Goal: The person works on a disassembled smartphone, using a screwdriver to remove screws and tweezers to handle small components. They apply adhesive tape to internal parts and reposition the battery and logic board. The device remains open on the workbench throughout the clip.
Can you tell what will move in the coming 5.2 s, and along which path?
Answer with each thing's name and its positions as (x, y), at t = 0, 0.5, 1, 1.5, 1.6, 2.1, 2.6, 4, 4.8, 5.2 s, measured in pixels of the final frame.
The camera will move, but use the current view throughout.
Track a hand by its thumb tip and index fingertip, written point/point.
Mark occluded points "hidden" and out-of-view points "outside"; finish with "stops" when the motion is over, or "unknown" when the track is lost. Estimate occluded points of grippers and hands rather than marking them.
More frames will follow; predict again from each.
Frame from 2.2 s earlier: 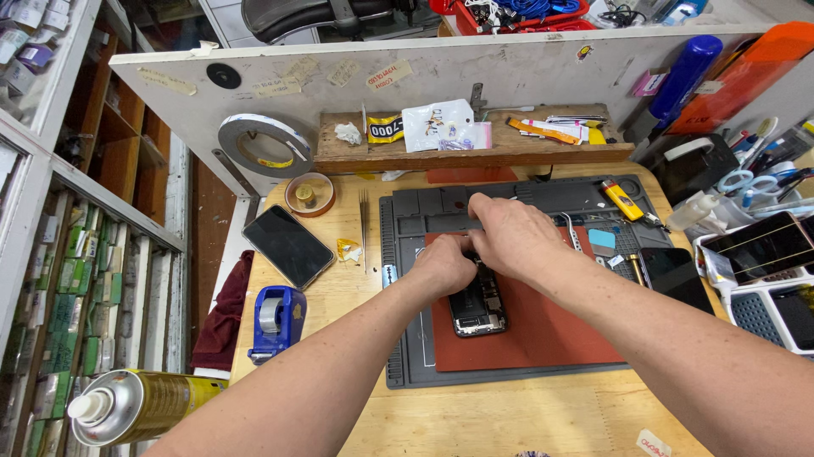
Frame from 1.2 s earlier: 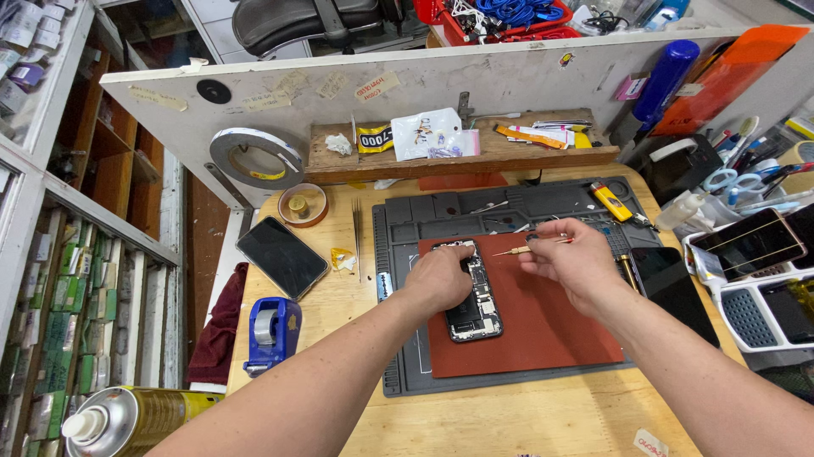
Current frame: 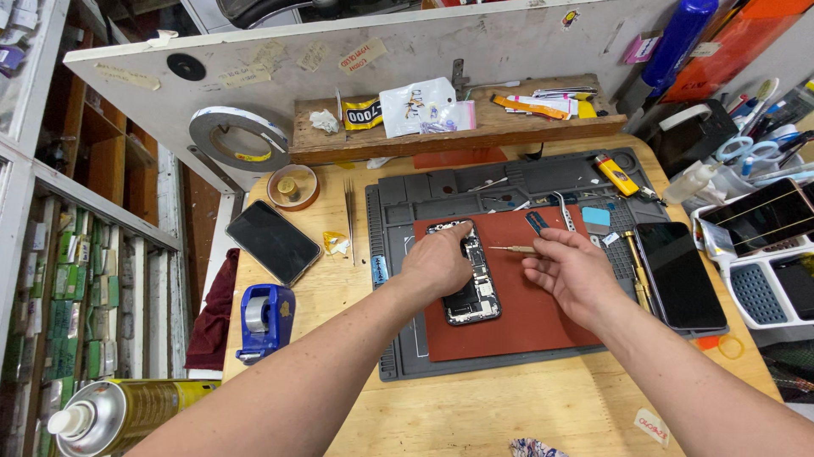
slim copper-colored screwdriver: (521, 249) (497, 253) (494, 244) (498, 236) (501, 231) (536, 238) (547, 261) stops
left hand: (457, 265)/(467, 222) (462, 267)/(463, 276) (470, 264)/(481, 259) (469, 255)/(477, 263) (467, 262)/(472, 271) (456, 288)/(450, 298) (425, 297)/(428, 311) (390, 258)/(404, 233) (395, 268)/(402, 243) (402, 254)/(412, 231)
right hand: (542, 241)/(541, 232) (504, 245)/(508, 224) (500, 224)/(500, 237) (508, 219)/(499, 223) (503, 222)/(502, 219) (543, 222)/(541, 226) (536, 254)/(542, 265) stops

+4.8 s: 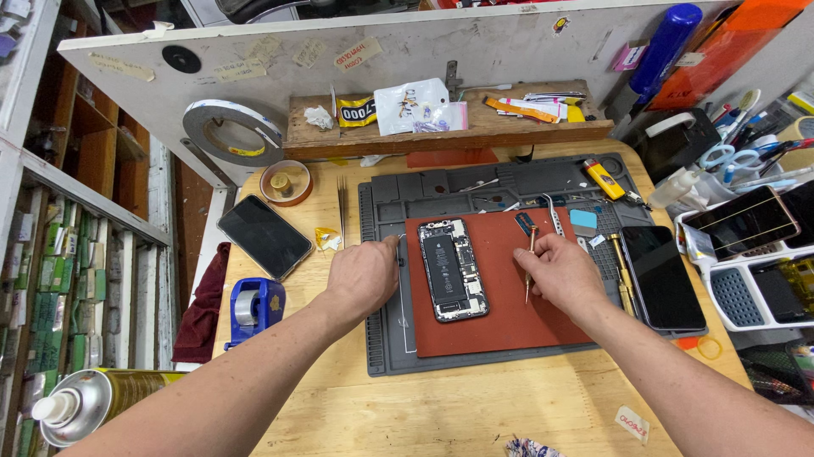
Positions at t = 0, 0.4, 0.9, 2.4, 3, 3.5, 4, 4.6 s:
gold screwdriver with purple cap: (626, 298) (626, 298) (626, 298) (627, 314) (558, 213) (483, 182) (498, 181) (499, 184)
left hand: (385, 264)/(392, 239) (391, 250)/(402, 227) (393, 251)/(402, 226) (397, 230)/(392, 227) (403, 213)/(394, 220) (421, 218)/(420, 225) (440, 219)/(433, 231) (442, 220)/(434, 231)
right hand: (518, 255)/(529, 266) (517, 254)/(529, 265) (517, 253)/(530, 265) (618, 293)/(635, 297) (557, 214)/(543, 193) (467, 187)/(498, 154) (480, 184)/(537, 140) (480, 187)/(534, 142)

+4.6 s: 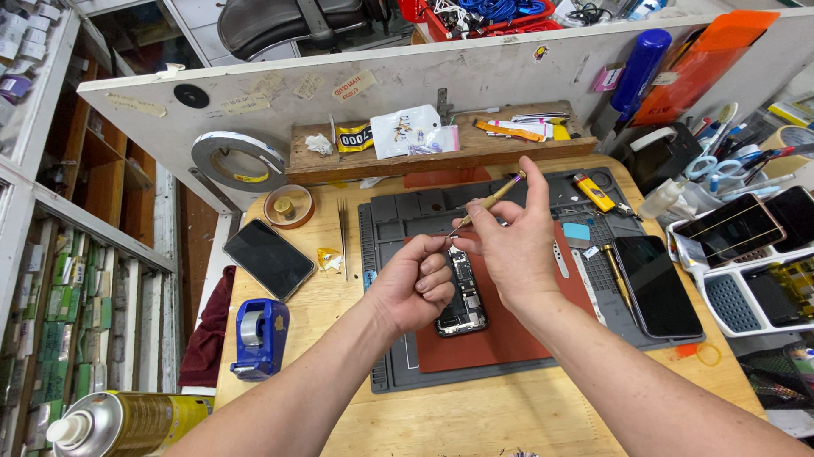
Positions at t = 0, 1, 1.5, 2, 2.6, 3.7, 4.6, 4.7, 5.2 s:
opened smartphone with exposed battery: (460, 293) (460, 293) (460, 293) (448, 282) (444, 264) (439, 264) stops
gold screwdriver with purple cap: (490, 202) (489, 203) (494, 203) (499, 248) (493, 231) (481, 241) (460, 246) hidden hidden
left hand: (440, 238)/(432, 248) (441, 242)/(439, 246) (428, 239)/(435, 251) (425, 284)/(431, 290) (455, 295)/(427, 264) (481, 308)/(425, 249) (479, 309)/(431, 255) stops
right hand: (473, 206)/(522, 162) (472, 210)/(519, 163) (477, 211)/(524, 170) (484, 251)/(526, 223) (484, 237)/(514, 197) (471, 255)/(489, 206) (457, 261)/(457, 224) (458, 252)/(454, 230) (458, 262)/(458, 246)

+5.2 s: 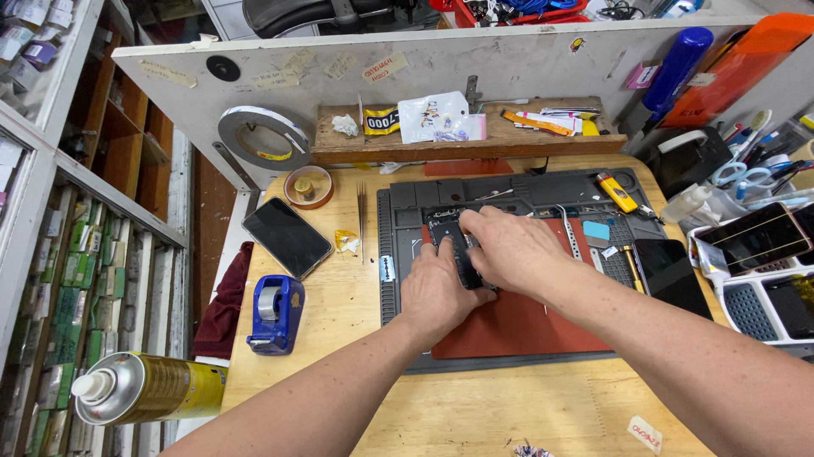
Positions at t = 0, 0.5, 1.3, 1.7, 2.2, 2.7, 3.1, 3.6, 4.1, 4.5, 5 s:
opened smartphone with exposed battery: (455, 248) (455, 248) (461, 253) (465, 253) (473, 254) (472, 269) (470, 267) (465, 271) (465, 269) (467, 271) (474, 264)
gold screwdriver with purple cap: hidden hidden (524, 232) (535, 263) (548, 305) (546, 308) (537, 300) (531, 304) (532, 303) (534, 306) (539, 305)
left hand: (494, 301)/(451, 246) (493, 300)/(450, 253) (470, 272)/(436, 253) (452, 244)/(449, 255) (465, 268)/(470, 264) (462, 251)/(467, 246) (462, 238)/(469, 244) (458, 243)/(464, 247) (460, 240)/(466, 246) (461, 242)/(460, 244) (458, 235)/(463, 244)
right hand: (475, 251)/(476, 235) (488, 248)/(480, 243) (522, 229)/(520, 203) (511, 263)/(498, 254) (494, 246)/(493, 250) (488, 252)/(488, 258) (482, 245)/(481, 253) (477, 247)/(473, 255) (480, 245)/(477, 252) (485, 247)/(480, 254) (489, 239)/(490, 250)

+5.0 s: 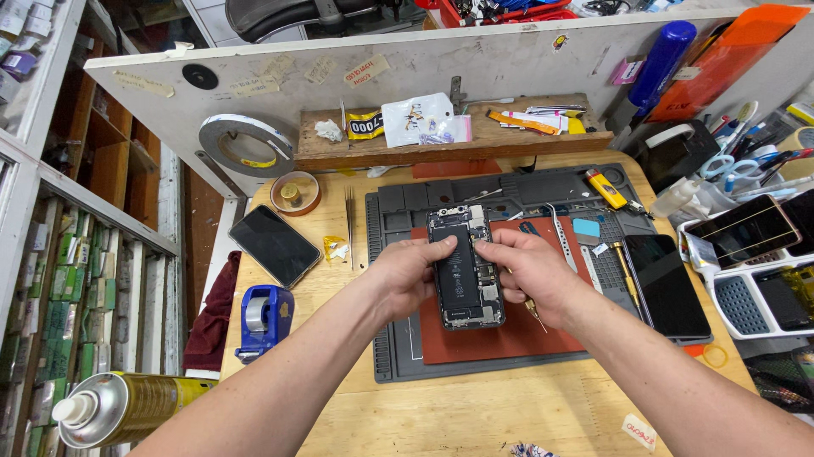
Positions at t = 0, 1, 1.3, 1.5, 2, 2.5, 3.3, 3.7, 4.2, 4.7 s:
opened smartphone with exposed battery: (466, 267) (434, 258) (435, 261) (455, 259) (456, 281) (453, 279) stops
gold screwdriver with purple cap: (530, 307) hidden hidden hidden (502, 242) (481, 234) hidden hidden (511, 271) hidden
amber tape roll: (295, 193) (295, 193) (295, 193) (295, 193) (295, 193) (275, 175) (302, 192) (467, 235) (402, 323) (396, 310)
left hand: (449, 238)/(454, 247) (442, 238)/(461, 239) (443, 240)/(462, 247) (446, 238)/(461, 246) (439, 264)/(429, 264) (296, 197)/(291, 200) (322, 216)/(322, 214) (447, 249)/(453, 247) (401, 290)/(408, 311) (378, 289)/(389, 309)
right hand: (479, 242)/(480, 253) (462, 249)/(454, 236) (459, 251)/(461, 243) (478, 245)/(475, 232) (510, 255)/(497, 224) (485, 239)/(485, 221) (481, 238)/(479, 222) (487, 204)/(465, 208) (414, 279)/(402, 278) (434, 296)/(467, 231)

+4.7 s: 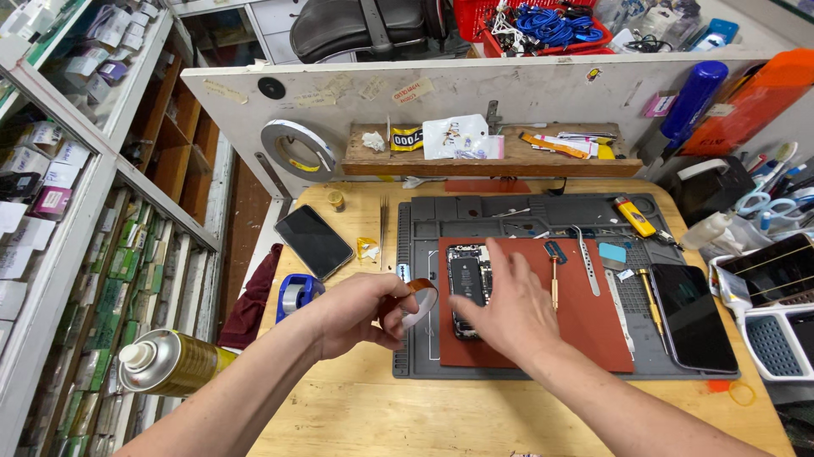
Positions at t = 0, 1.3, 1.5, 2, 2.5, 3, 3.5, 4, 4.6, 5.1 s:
opened smartphone with exposed battery: (468, 289) (478, 258) (477, 258) (476, 255) (474, 256) (474, 255) (475, 253) (480, 278) (473, 286) (478, 294)
amber tape roll: (417, 302) (466, 295) (465, 295) (471, 292) (474, 290) (474, 290) (472, 290) (467, 270) (413, 238) (435, 246)
left hand: (401, 286)/(409, 307) (447, 277)/(466, 293) (451, 279)/(461, 294) (450, 280)/(474, 291) (457, 274)/(472, 292) (453, 269)/(470, 293) (453, 274)/(467, 292) (445, 242)/(434, 250) (433, 249)/(442, 257) (451, 261)/(461, 272)
right hand: (452, 300)/(490, 242) (469, 245)/(468, 279) (468, 249)/(469, 279) (475, 244)/(473, 271) (482, 243)/(476, 271) (484, 242)/(476, 271) (481, 243)/(473, 272) (497, 235)/(483, 254) (462, 251)/(460, 252) (456, 254)/(448, 242)

